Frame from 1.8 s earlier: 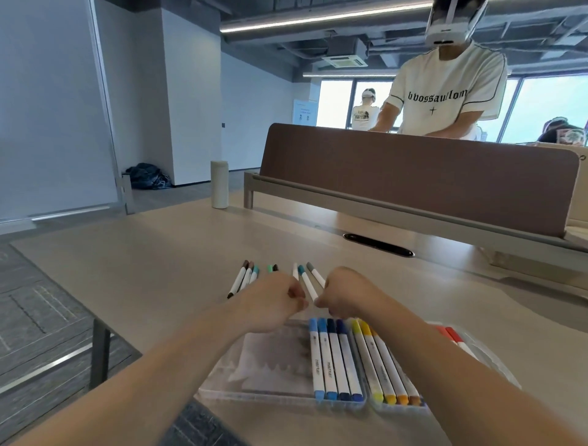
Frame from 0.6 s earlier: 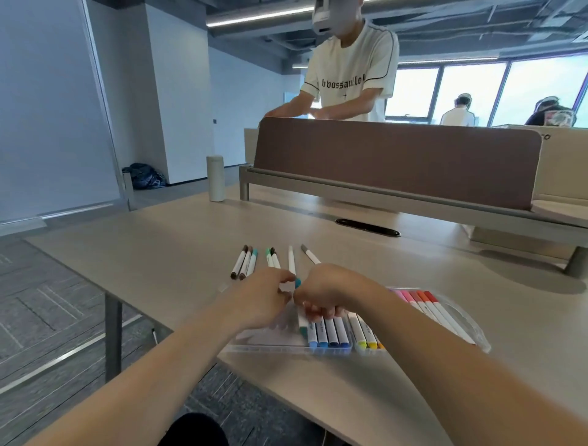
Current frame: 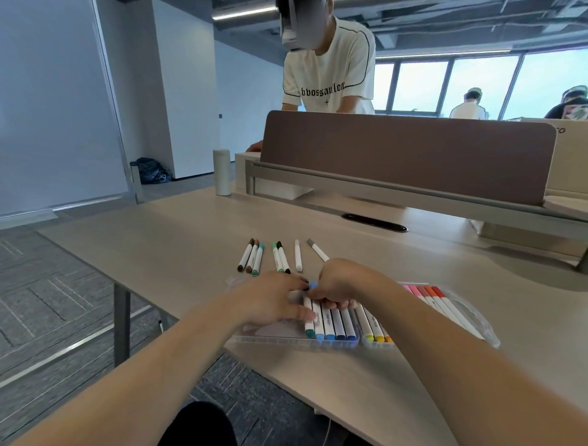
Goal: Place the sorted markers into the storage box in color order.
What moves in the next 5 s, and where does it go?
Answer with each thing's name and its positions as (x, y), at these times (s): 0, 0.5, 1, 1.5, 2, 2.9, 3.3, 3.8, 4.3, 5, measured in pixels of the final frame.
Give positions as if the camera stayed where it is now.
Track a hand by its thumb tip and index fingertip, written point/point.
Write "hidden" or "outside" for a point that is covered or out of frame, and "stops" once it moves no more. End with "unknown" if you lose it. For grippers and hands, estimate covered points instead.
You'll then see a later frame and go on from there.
emerald green-capped marker: (258, 260) (258, 260) (258, 260) (262, 261) (298, 293) (300, 316) stops
light green-capped marker: (277, 258) (277, 258) (277, 258) (277, 258) (277, 258) (277, 258) (277, 258) (267, 251) (287, 290) (287, 319)
left hand: (317, 311)/(315, 289) (304, 280)/(302, 271) (242, 239)/(248, 247) (238, 239)/(242, 246) (285, 277)/(295, 270) (308, 310)/(302, 283) (261, 239)/(266, 246) (253, 237)/(257, 245) (277, 274)/(288, 261) (302, 320)/(278, 319)
right hand: (309, 292)/(329, 304) (311, 290)/(327, 300) (266, 255)/(271, 258) (262, 256)/(265, 261) (301, 289)/(309, 295) (301, 298)/(317, 302) (287, 262)/(293, 262) (274, 254)/(279, 253) (294, 288)/(301, 296) (292, 304)/(309, 310)

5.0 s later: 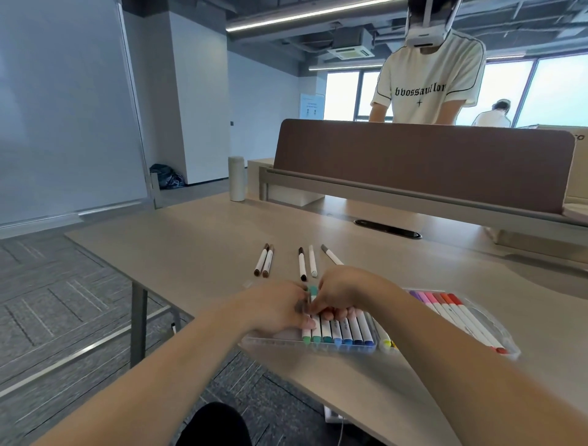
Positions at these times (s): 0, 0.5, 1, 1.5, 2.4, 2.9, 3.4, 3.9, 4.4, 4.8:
dark brown-capped marker: (261, 260) (261, 260) (261, 260) (258, 267) (299, 299) (297, 318) stops
light brown-capped marker: (268, 261) (268, 261) (268, 261) (268, 261) (268, 261) (268, 261) (268, 261) (268, 261) (282, 261) (291, 310)
left hand: (319, 324)/(294, 323) (313, 303)/(306, 297) (251, 243)/(258, 250) (242, 246)/(251, 250) (286, 280)/(301, 268) (307, 321)/(293, 314) (302, 309)/(299, 285) (254, 246)/(260, 251) (261, 252)/(266, 254) (277, 290)/(290, 293)
right hand: (309, 308)/(326, 314) (308, 301)/(322, 309) (278, 264)/(289, 270) (261, 258)/(266, 259) (301, 294)/(308, 304) (303, 305)/(318, 314) (294, 301)/(313, 311) (267, 260)/(281, 265) (282, 261)/(287, 270) (284, 300)/(298, 311)

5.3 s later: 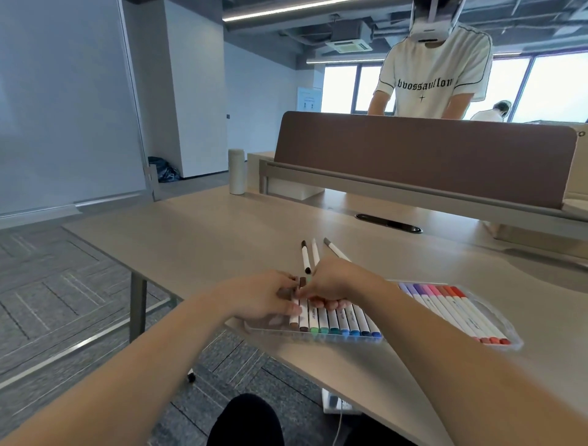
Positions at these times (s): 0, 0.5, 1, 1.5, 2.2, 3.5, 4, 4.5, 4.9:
gray-capped marker: (337, 251) (337, 251) (337, 251) (331, 251) (283, 308) stops
left hand: (307, 310)/(296, 311) (303, 295)/(298, 291) (320, 246)/(333, 247) (310, 245)/(319, 242) (277, 291)/(282, 297) (294, 309)/(294, 296) (293, 279)/(290, 273) (299, 243)/(305, 243) (291, 248)/(297, 243)
right hand: (296, 293)/(318, 302) (302, 291)/(317, 305) (338, 254)/(347, 253) (329, 251)/(338, 256) (280, 290)/(300, 306) (291, 299)/(308, 305) (301, 284)/(307, 296) (318, 257)/(326, 257) (311, 252)/(320, 256)

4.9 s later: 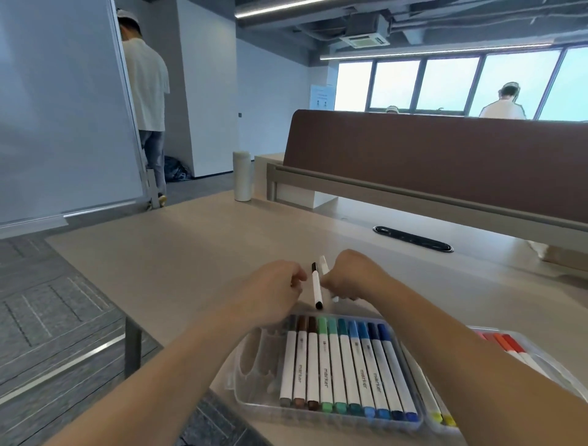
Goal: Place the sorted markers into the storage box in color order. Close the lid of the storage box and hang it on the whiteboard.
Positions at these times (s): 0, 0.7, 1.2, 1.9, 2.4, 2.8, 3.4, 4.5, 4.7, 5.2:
white-capped marker: (328, 277) (274, 366) (273, 371) (277, 363) stops
black-capped marker: (317, 286) (317, 286) (317, 286) (316, 286) (281, 313) (262, 366) (263, 366) (274, 357) stops
clear plastic marker storage box: (410, 373) (410, 373) (410, 373) (410, 373) (410, 373) (410, 373) (410, 373) (412, 379) (435, 383) (396, 369)
left hand: (298, 279)/(307, 271) (272, 349)/(279, 334) (282, 363)/(280, 341) (295, 276)/(304, 273) (264, 292)/(275, 280) (257, 339)/(262, 344) (272, 359)/(262, 355) (553, 406)/(520, 405) outside/(537, 351) (395, 232)/(385, 227)
right hand: (323, 281)/(334, 288) (285, 342)/(298, 365) (283, 354)/(304, 367) (306, 288)/(321, 288) (283, 306)/(291, 325) (269, 332)/(283, 355) (274, 341)/(283, 345) (585, 373)/outside outside (453, 207)/(399, 246)

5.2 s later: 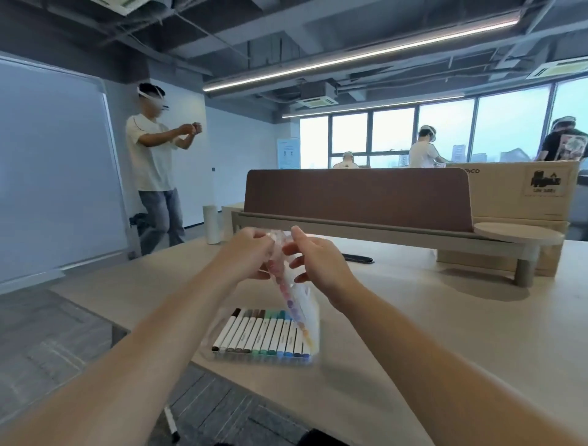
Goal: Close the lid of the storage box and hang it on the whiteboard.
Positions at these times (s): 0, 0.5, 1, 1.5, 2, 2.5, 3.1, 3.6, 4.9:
clear plastic marker storage box: (283, 313) (262, 333) (261, 341) (238, 280) (243, 285) (242, 283) (239, 289) (68, 317) outside
left hand: (275, 240)/(274, 239) (208, 317)/(207, 329) (205, 317)/(203, 330) (225, 220)/(217, 224) (219, 230)/(225, 239) (219, 239)/(222, 247) (209, 242)/(219, 255) (20, 235)/(48, 252) outside
right hand: (295, 225)/(281, 248) (235, 294)/(242, 306) (230, 305)/(240, 307) (245, 227)/(253, 229) (257, 239)/(260, 238) (267, 228)/(261, 242) (267, 229)/(259, 243) (127, 233)/(121, 250) (35, 250)/(34, 264)

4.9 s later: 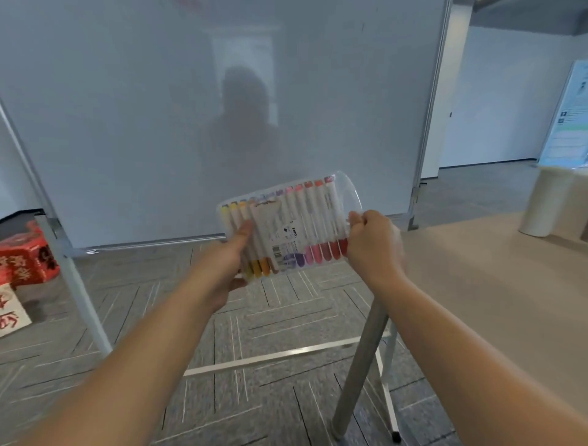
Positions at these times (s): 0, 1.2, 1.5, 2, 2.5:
clear plastic marker storage box: (290, 227) (297, 209) (296, 212) stops
left hand: (251, 218)/(255, 241) (264, 210)/(259, 217) (264, 214)/(259, 221) (264, 216)/(259, 225) (262, 216)/(261, 227)
right hand: (361, 212)/(354, 229) (321, 213)/(333, 211) (317, 218)/(333, 214) (320, 227)/(329, 221) (322, 227)/(330, 222)

